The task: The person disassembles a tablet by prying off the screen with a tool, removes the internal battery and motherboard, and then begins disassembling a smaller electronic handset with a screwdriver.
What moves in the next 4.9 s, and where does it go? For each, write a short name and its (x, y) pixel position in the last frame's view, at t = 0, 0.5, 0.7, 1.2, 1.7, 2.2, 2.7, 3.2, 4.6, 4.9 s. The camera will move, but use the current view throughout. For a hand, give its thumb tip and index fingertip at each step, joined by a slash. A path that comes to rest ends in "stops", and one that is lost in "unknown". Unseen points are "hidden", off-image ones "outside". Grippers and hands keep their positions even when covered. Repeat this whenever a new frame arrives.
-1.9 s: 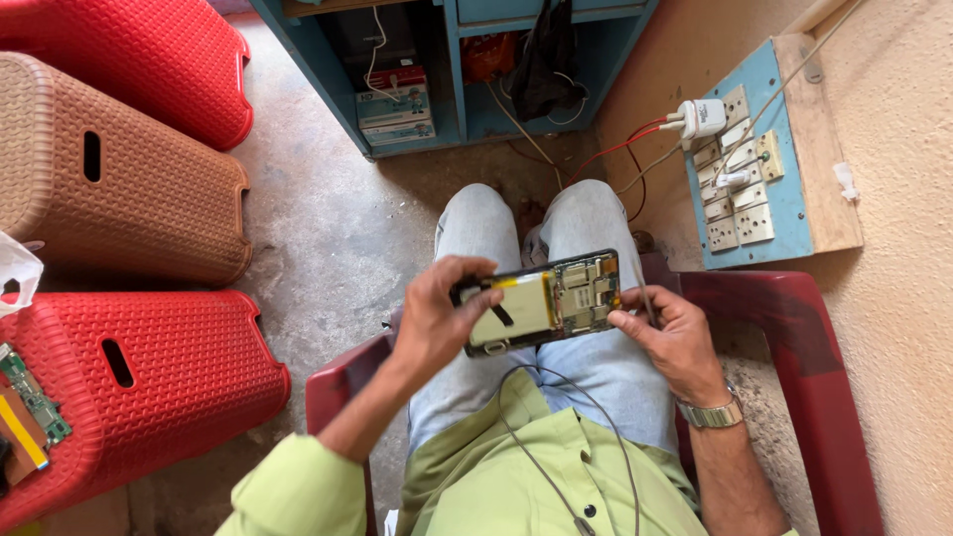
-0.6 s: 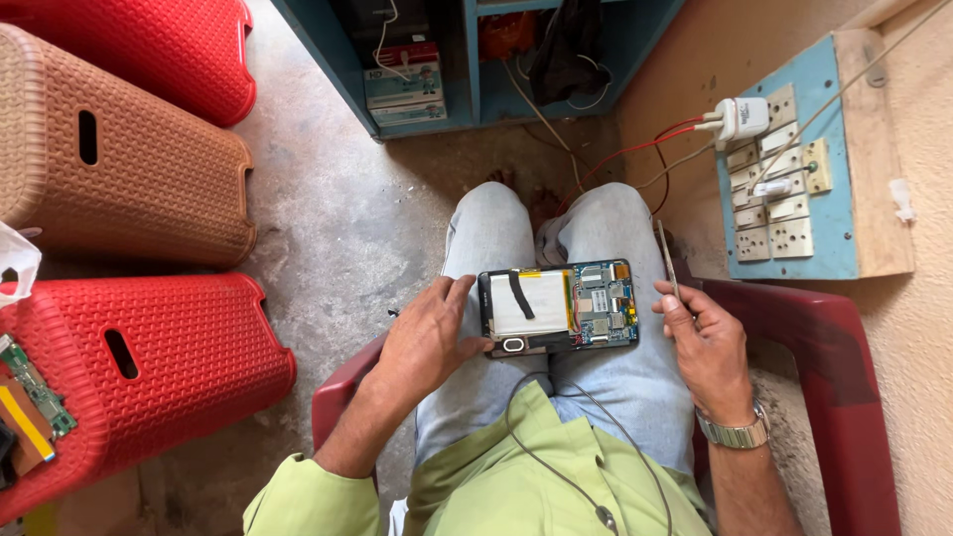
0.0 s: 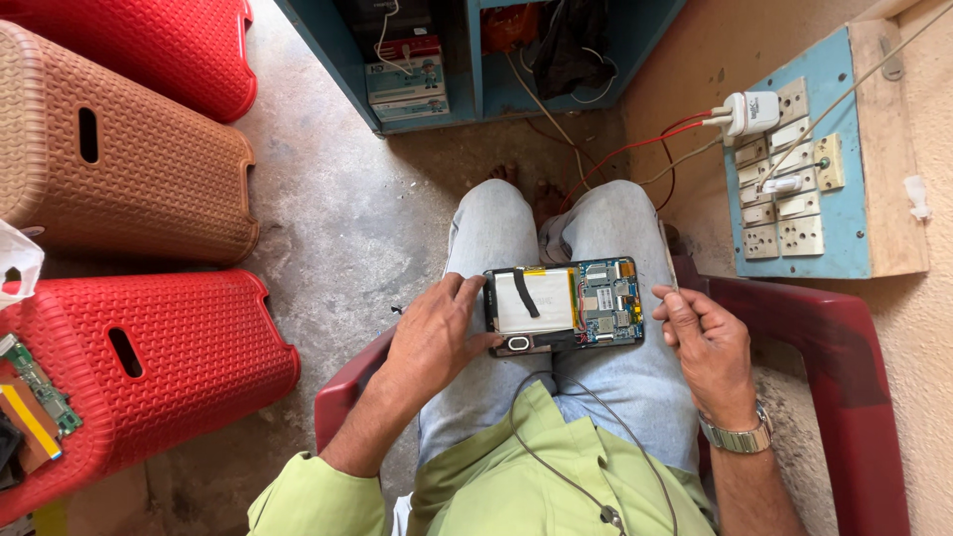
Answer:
opened black tablet: (564, 305) (565, 306) (568, 304) (566, 302) (566, 301) (566, 301) (581, 295) (574, 295) (514, 113) outside
thin metal tweezers: (670, 265) (659, 300) (660, 296) (662, 293) (677, 284) (679, 275) (687, 218) outside outside outside
small white handset: hidden hidden hidden hidden hidden hidden hidden outside outside (750, 59)
left hand: (495, 342)/(479, 280) (483, 333)/(470, 307) (475, 319)/(470, 303) (477, 309)/(478, 295) (479, 304)/(479, 291) (470, 303)/(487, 282) (543, 360)/(555, 262) (547, 350)/(571, 257) (515, 209)/(444, 79) outside
right hand: (670, 301)/(657, 289) (635, 314)/(645, 298) (638, 312)/(646, 296) (647, 310)/(645, 294) (665, 311)/(659, 293) (671, 313)/(662, 290) (682, 268)/(674, 240) outside outside (774, 140)/(790, 121)

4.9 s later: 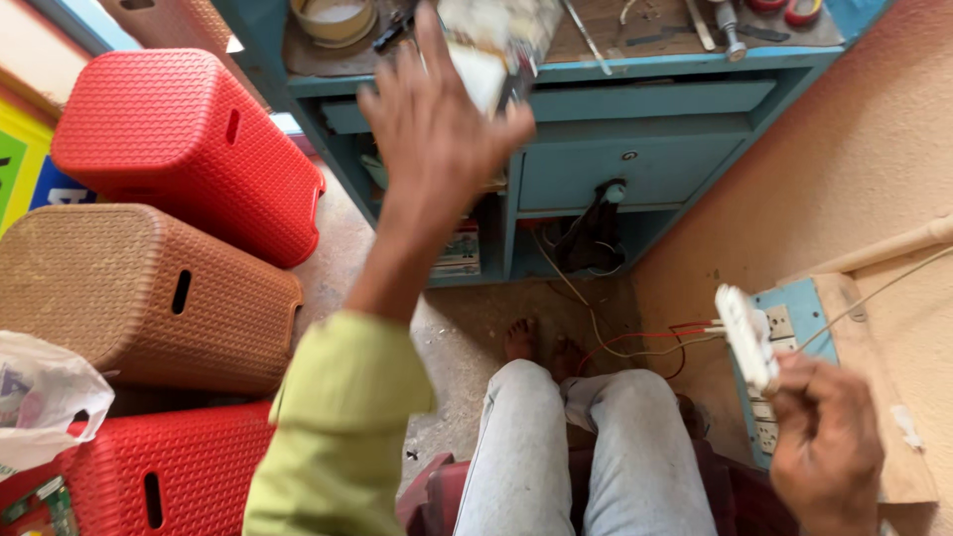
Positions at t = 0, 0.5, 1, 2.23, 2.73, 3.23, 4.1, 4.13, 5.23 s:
opened black tablet: (488, 42) (472, 9) (474, 19) hidden hidden hidden hidden hidden hidden
small white handset: (746, 341) (726, 402) (680, 387) (556, 429) (589, 471) (613, 495) (627, 505) (626, 505) (625, 517)
precision screwdriver: (727, 24) (727, 24) (727, 24) hidden (835, 213) outside (714, 531) stops
left hand: (511, 122)/(422, 22) (520, 33)/(471, 4) (587, 146)/(535, 84) (552, 431)/(564, 409) (588, 471)/(598, 439) (618, 505)/(619, 466) (590, 464)/(623, 480) (591, 465)/(623, 480) (598, 489)/(640, 492)
right hand: (777, 384)/(788, 372) (743, 450)/(747, 446) (696, 432)/(704, 421) unknown

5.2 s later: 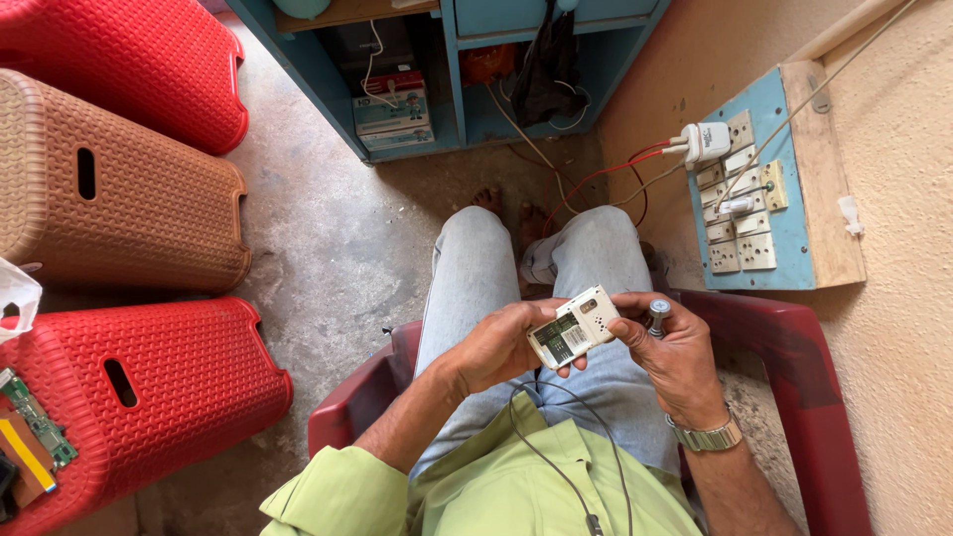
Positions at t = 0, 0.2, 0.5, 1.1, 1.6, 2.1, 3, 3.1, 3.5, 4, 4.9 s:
small white handset: (575, 328) (568, 302) (564, 288) (566, 299) (558, 305) (532, 294) (557, 304) (557, 304) (549, 306) (551, 305) (528, 321)
precision screwdriver: (657, 317) (648, 319) (582, 348) (582, 365) (595, 365) (643, 351) (574, 330) (573, 330) (576, 332) (581, 330) (624, 321)
left hand: (551, 310)/(593, 312) (546, 304)/(579, 277) (557, 306)/(573, 262) (543, 297)/(583, 277) (538, 303)/(560, 257) (510, 286)/(549, 246) (546, 285)/(581, 278) (546, 285)/(582, 278) (541, 288)/(571, 279) (545, 284)/(573, 281) (540, 271)/(550, 276)
right hand: (615, 323)/(612, 301) (595, 331)/(611, 303) (565, 348)/(571, 324) (562, 356)/(571, 339) (562, 360)/(576, 341) (610, 343)/(591, 340) (576, 341)/(582, 322) (574, 340)/(579, 322) (559, 334)/(565, 323) (563, 344)/(574, 329) (608, 286)/(585, 283)

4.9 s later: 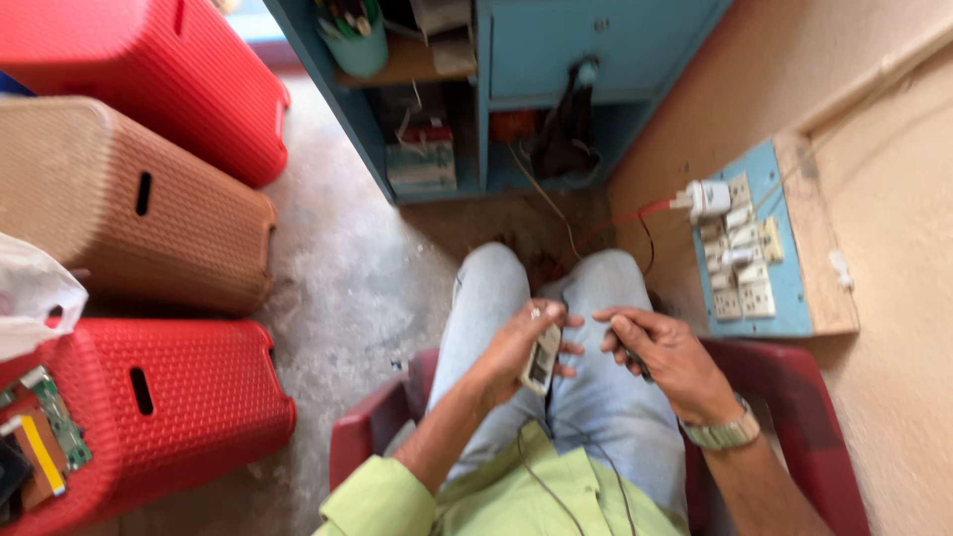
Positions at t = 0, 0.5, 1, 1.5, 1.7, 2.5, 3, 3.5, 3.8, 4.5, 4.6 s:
small white handset: (541, 354) (541, 379) (530, 346) (569, 326) (570, 336) (565, 334) (564, 338) stops
precision screwdriver: (631, 357) (623, 358) (615, 359) (607, 360) (596, 363) (584, 351) (577, 346) (572, 344) (571, 341) (581, 347) (581, 347)
left hand: (554, 308)/(563, 313) (555, 331)/(560, 335) (515, 321)/(542, 295) (555, 307)/(590, 287) (557, 315)/(596, 300) (557, 314)/(591, 306) (558, 317)/(589, 311) (555, 318)/(584, 316) stops
right hand: (618, 324)/(596, 321) outside unknown

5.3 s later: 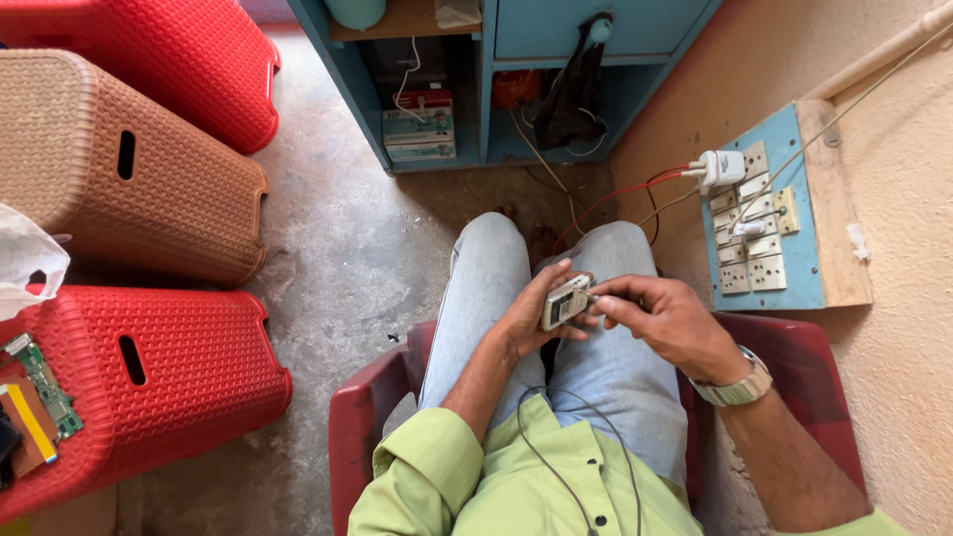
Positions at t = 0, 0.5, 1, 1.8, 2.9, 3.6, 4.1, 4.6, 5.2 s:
small white handset: (567, 301) (596, 313) (591, 312) (595, 318) (628, 316) (583, 315) stops
precision screwdriver: (614, 301) (650, 305) (642, 306) (641, 304) (675, 318) (647, 314) (638, 307) (629, 308) (626, 312)
left hand: (563, 267)/(592, 279) (592, 288)/(605, 285) (590, 284)/(608, 285) outside (615, 354)/(610, 278) (565, 274)/(610, 275) (573, 279)/(608, 279) stops
right hand: (604, 304)/(590, 294) (627, 305)/(624, 287) (623, 304)/(625, 286) (624, 305)/(618, 293) (658, 317)/(648, 318) (627, 312)/(635, 294) (619, 307)/(626, 289) (618, 312)/(623, 292) (613, 311)/(620, 298)

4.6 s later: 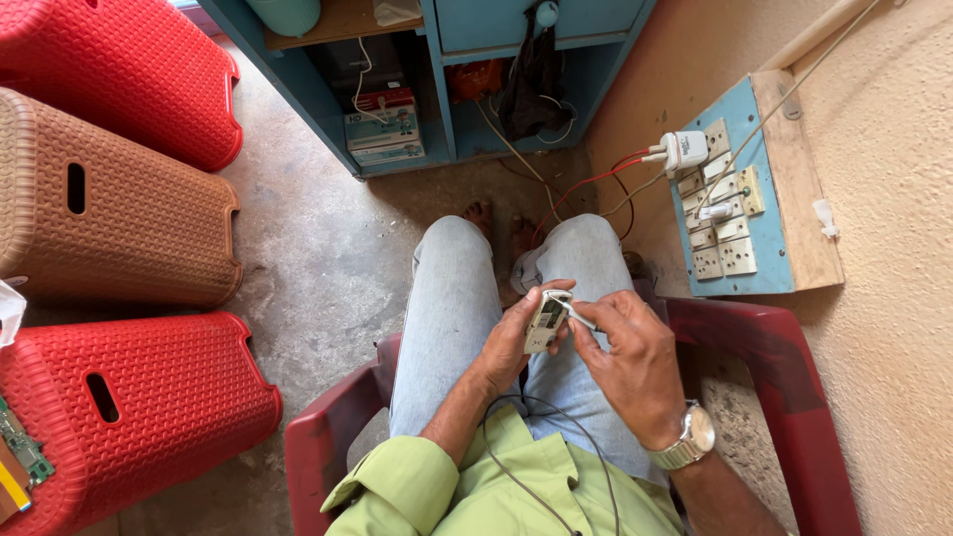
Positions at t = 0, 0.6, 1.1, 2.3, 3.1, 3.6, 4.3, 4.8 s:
small white handset: (546, 320) (547, 320) (545, 324) (543, 316) (557, 321) (569, 304) (604, 276) (563, 295)
precision screwdriver: (584, 320) (583, 324) (582, 322) (601, 318) (613, 321) (604, 304) (644, 299) (639, 324)
left hand: (533, 290)/(572, 286) (539, 293)/(571, 289) (540, 294)/(569, 294) (532, 285)/(567, 284) (554, 296)/(566, 298) (516, 290)/(506, 273) (460, 255)/(440, 208) (555, 308)/(556, 299)
right hand: (573, 326)/(577, 304) (570, 324)/(577, 310) (564, 326)/(579, 313) (583, 320)/(588, 299) (590, 324)/(594, 302) (592, 307)/(584, 301) (618, 292)/(616, 282) (625, 335)/(633, 303)

